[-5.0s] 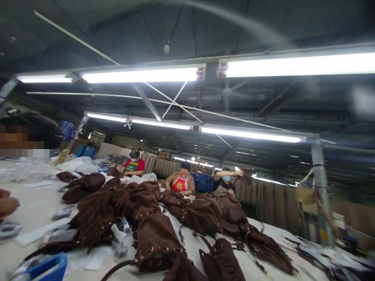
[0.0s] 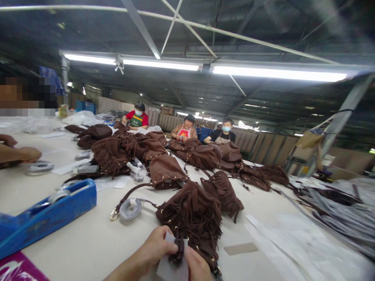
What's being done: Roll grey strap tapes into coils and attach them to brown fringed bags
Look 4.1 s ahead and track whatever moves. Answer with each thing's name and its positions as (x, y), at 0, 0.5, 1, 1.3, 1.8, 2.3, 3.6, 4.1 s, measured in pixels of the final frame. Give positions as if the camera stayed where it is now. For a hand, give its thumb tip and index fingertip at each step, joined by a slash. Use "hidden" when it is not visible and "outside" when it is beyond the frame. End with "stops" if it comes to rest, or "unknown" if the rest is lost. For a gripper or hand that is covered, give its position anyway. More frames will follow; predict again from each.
left hand: (173, 250)/(173, 241) (174, 251)/(173, 239) (173, 250)/(172, 238) (176, 255)/(173, 244) (164, 249)/(174, 250) (179, 252)/(178, 245) (185, 257)/(177, 250) (190, 261)/(180, 250)
right hand: (184, 244)/(176, 246) (180, 248)/(182, 263) (181, 247)/(178, 256) (175, 247)/(181, 257) (180, 245)/(187, 255) (181, 249)/(184, 258) (179, 251)/(180, 255) (182, 243)/(187, 229)

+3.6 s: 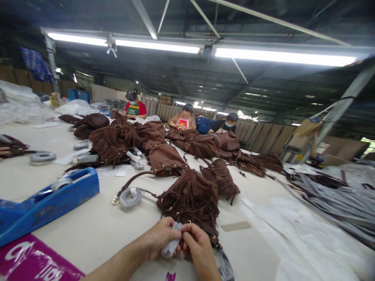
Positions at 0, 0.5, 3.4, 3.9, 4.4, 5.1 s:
white tissue paper piece: (172, 240) (174, 241) hidden hidden (187, 239) (187, 241)
right hand: (181, 230)/(181, 233) (183, 223)/(188, 211) outside unknown

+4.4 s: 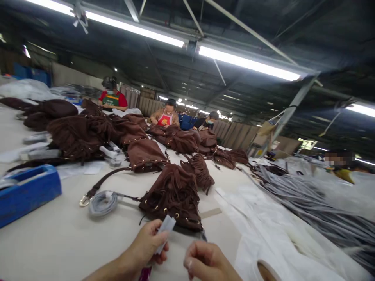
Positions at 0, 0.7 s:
right hand: (187, 261)/(191, 269) (173, 238)/(176, 243)

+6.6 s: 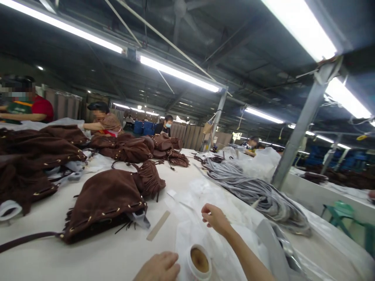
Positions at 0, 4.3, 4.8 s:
brown fringed bag: (107, 203) (99, 221) (98, 223)
left hand: (174, 277)/(176, 274) outside unknown
right hand: (205, 216)/(202, 216) outside unknown

